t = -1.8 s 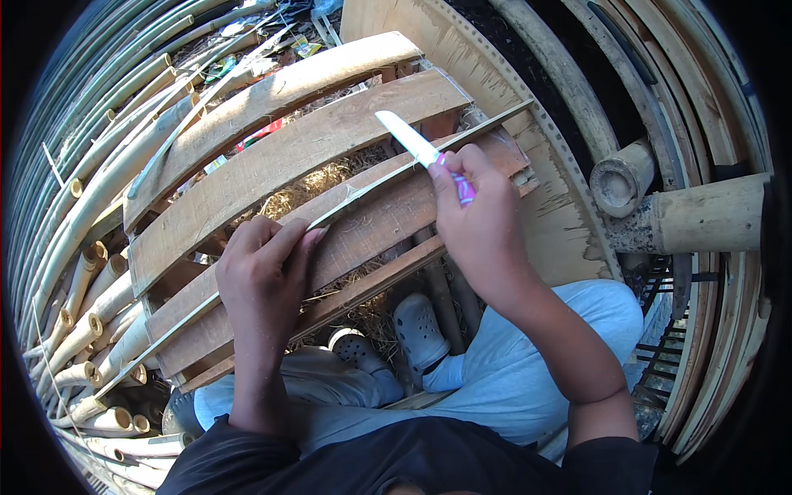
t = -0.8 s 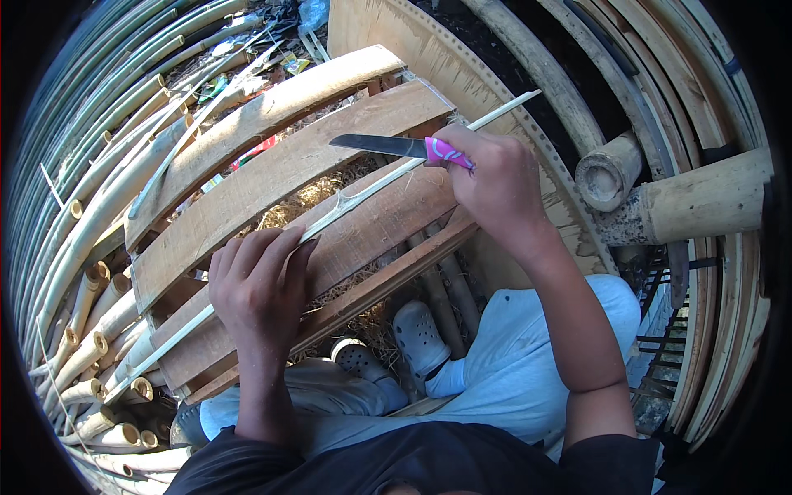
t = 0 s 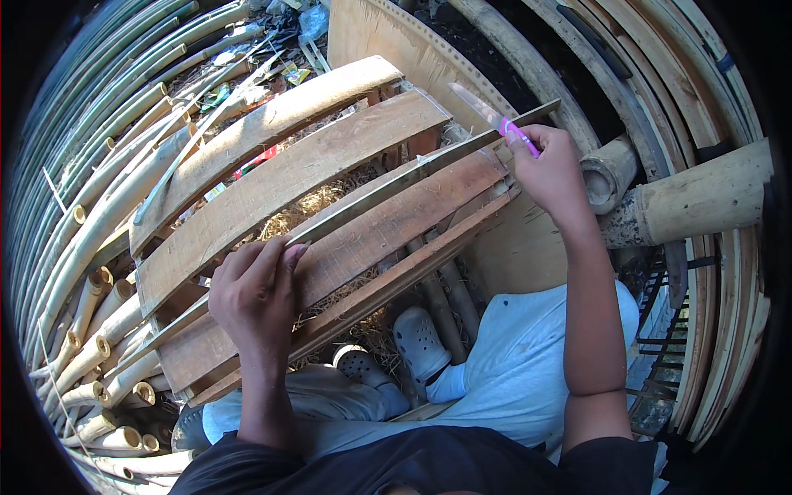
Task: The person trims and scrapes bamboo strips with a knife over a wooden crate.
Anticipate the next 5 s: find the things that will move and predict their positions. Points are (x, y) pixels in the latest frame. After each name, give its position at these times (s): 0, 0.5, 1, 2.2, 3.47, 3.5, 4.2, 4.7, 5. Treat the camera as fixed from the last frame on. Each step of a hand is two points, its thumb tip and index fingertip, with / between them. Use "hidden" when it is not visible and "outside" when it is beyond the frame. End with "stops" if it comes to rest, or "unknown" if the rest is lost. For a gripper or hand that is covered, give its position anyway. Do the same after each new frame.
knife with pink handle: (497, 120) (503, 127) (464, 151) (470, 143) (410, 168) (433, 152) (396, 203) (409, 237) (393, 245)
bamboo strip: (312, 233) (313, 235) (313, 236) (314, 235) (307, 240) (307, 238) (311, 237) (300, 230) (296, 228)
left hand: (296, 248)/(284, 239) (299, 251)/(284, 241) (296, 253)/(282, 241) (296, 251)/(282, 241) (300, 249)/(285, 242) (299, 250)/(284, 243) (299, 249)/(284, 243) (284, 244)/(271, 240) (278, 244)/(265, 239)
right hand: (505, 136)/(511, 140) (512, 132)/(519, 138) (474, 163)/(481, 171) (477, 156)/(483, 164) (423, 179)/(426, 180) (440, 160)/(444, 160) (416, 212)/(419, 215) (433, 257)/(441, 245) (418, 258)/(437, 262)

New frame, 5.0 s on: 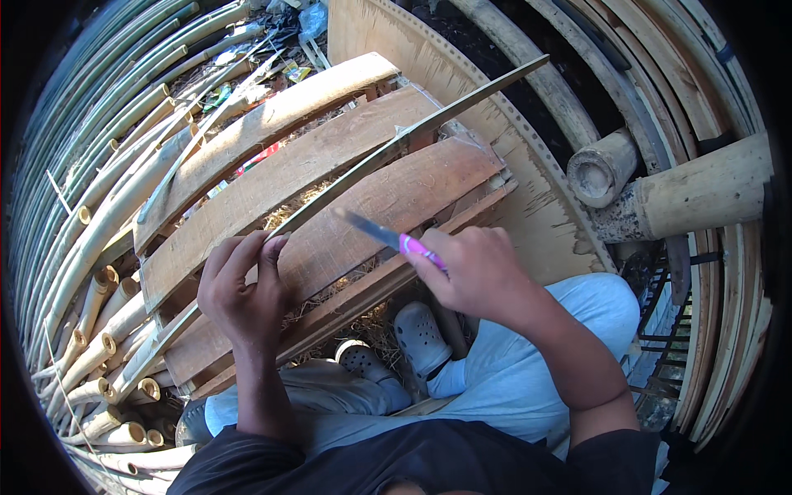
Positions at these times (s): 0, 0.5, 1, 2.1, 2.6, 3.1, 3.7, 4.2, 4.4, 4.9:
knife with pink handle: (391, 239) (493, 156) (520, 131) (368, 185) (436, 166) (414, 178) (441, 147) (433, 161) (437, 171) (442, 165)
bamboo strip: (295, 223) (266, 225) (221, 268) (248, 304) (257, 290) (266, 280) (264, 275) (265, 284) (264, 279) (269, 278)
left hand: (277, 239)/(265, 234) (249, 243)/(235, 239) (192, 296)/(179, 292) (281, 289)/(274, 275) (273, 289)/(267, 280) (286, 283)/(278, 274) (280, 275)/(270, 267) (288, 280)/(280, 271) (277, 281)/(267, 272) (277, 285)/(272, 276)
right hand: (415, 252)/(435, 257) (500, 168)/(513, 181) (522, 143)/(528, 147) (395, 221)/(403, 212) (455, 173)/(455, 159) (435, 179)/(442, 176) (433, 171)/(438, 168) (444, 167)/(449, 167) (452, 173)/(455, 171) (448, 181)/(453, 182)

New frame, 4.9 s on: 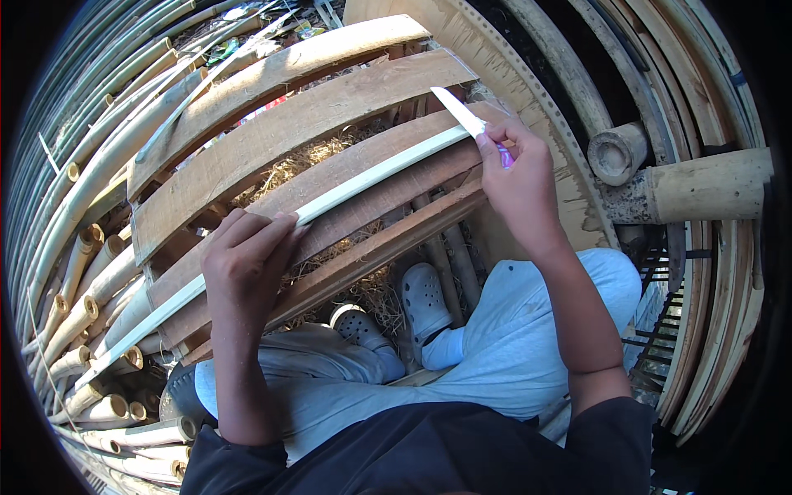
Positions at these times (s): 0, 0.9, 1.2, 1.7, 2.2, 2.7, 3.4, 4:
knife with pink handle: (474, 125) (471, 115) (428, 138) (433, 134) (394, 169) (420, 135) (407, 142) (418, 138)
right hand: (478, 140)/(483, 142) (475, 129)/(480, 131) (446, 146)/(453, 151) (441, 148)/(445, 147) (412, 189)/(434, 195) (422, 150)/(450, 171) (410, 158)/(443, 177) (421, 156)/(449, 172)

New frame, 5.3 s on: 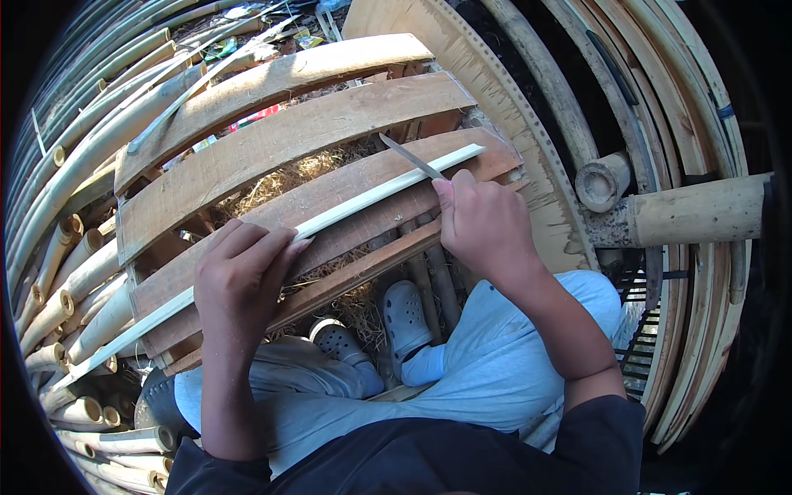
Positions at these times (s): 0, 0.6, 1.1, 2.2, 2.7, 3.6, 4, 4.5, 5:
knife with pink handle: (424, 167) (407, 175) (458, 120) (399, 189) (436, 167) (436, 157) (427, 217) (400, 206) (463, 168)
bamboo strip: hidden (269, 246) (250, 231) (259, 258) (260, 252) (264, 256) (210, 202) (197, 203) (201, 201)
right hand: (452, 170)/(470, 192) (429, 180)/(436, 166) (467, 132)/(464, 128) (399, 210)/(422, 220) (441, 190)/(461, 201) (452, 194)/(457, 182) (450, 234)/(449, 242) (442, 208)/(458, 217) (476, 191)/(493, 195)

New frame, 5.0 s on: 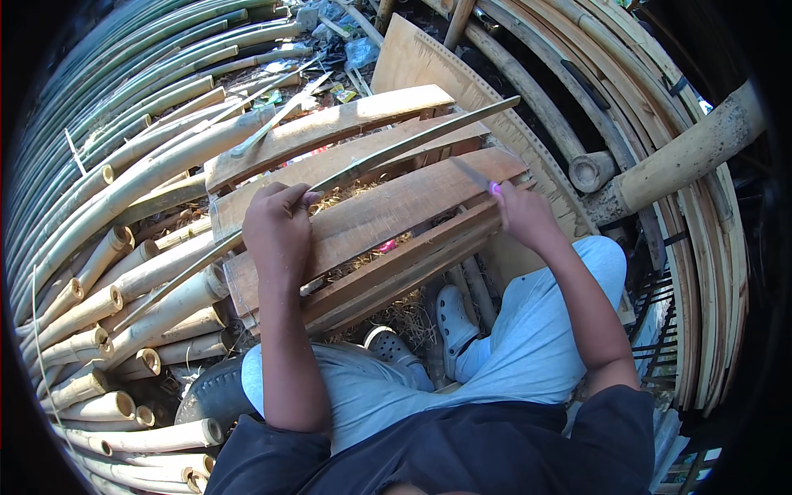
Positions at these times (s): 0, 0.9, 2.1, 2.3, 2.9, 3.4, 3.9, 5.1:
knife with pink handle: (484, 181) (439, 163) (359, 63) (329, 47) (233, 150) (230, 176) (228, 202) (186, 372)
bamboo strip: (312, 191) (305, 213) (344, 85) (314, 72) (278, 103) stops
left hand: (305, 196)/(301, 188) (323, 209)/(324, 201) (355, 211)/(339, 167) (351, 210)/(318, 153) (231, 186)/(197, 154) (162, 209)/(147, 188) (180, 447)/(156, 442) (100, 432)/(96, 449)
right hand: (495, 195)/(508, 198) (449, 171)/(470, 163) (351, 96)/(353, 100) (319, 76)/(319, 77) (235, 183)/(252, 181) (226, 223)/(229, 206) (229, 215)/(243, 210) (200, 379)/(198, 366)

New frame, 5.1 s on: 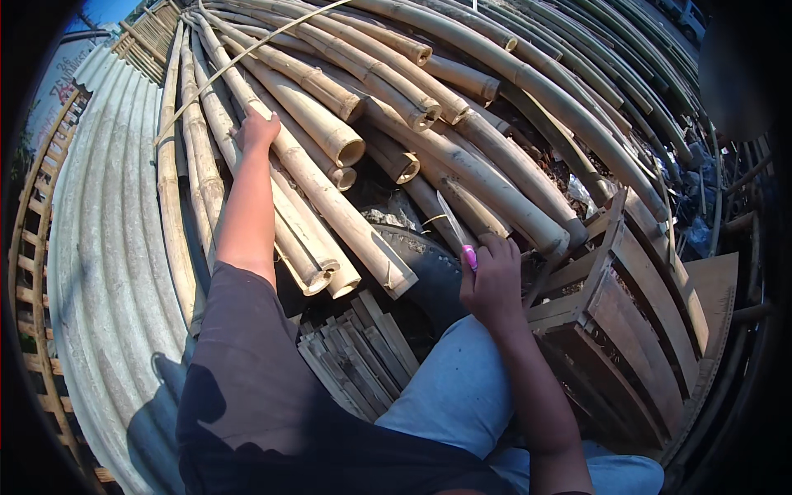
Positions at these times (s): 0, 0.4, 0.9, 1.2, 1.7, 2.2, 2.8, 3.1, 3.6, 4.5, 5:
knife with pink handle: (460, 236) (456, 237) (456, 234) (460, 233) (444, 237) (462, 223) (698, 243) (718, 302) (676, 304) (652, 356) (636, 378)
bamboo strip: (238, 58) (238, 58) (238, 58) (238, 58) (250, 72) (303, 69) (638, 225) (692, 286) (673, 295) (664, 361) (667, 358)
left hand: (277, 114)/(250, 110) (273, 123)/(244, 108) (281, 141)/(252, 118) (281, 149)/(253, 131) (189, 155)/(175, 147) (260, 120)/(271, 134) (566, 403)/(561, 421) (591, 430)/(575, 430) (582, 416)/(578, 405) (580, 426)/(582, 410) (601, 414)/(597, 401)
right hand: (463, 256)/(473, 250) (459, 255)/(469, 252) (459, 253)/(469, 246) (465, 253)/(474, 252) (445, 258)/(455, 254) (467, 248)/(472, 246) (680, 256)/(651, 296) (672, 332)/(683, 349) (640, 327)/(652, 337) (641, 375)/(636, 385) (628, 404)/(626, 401)

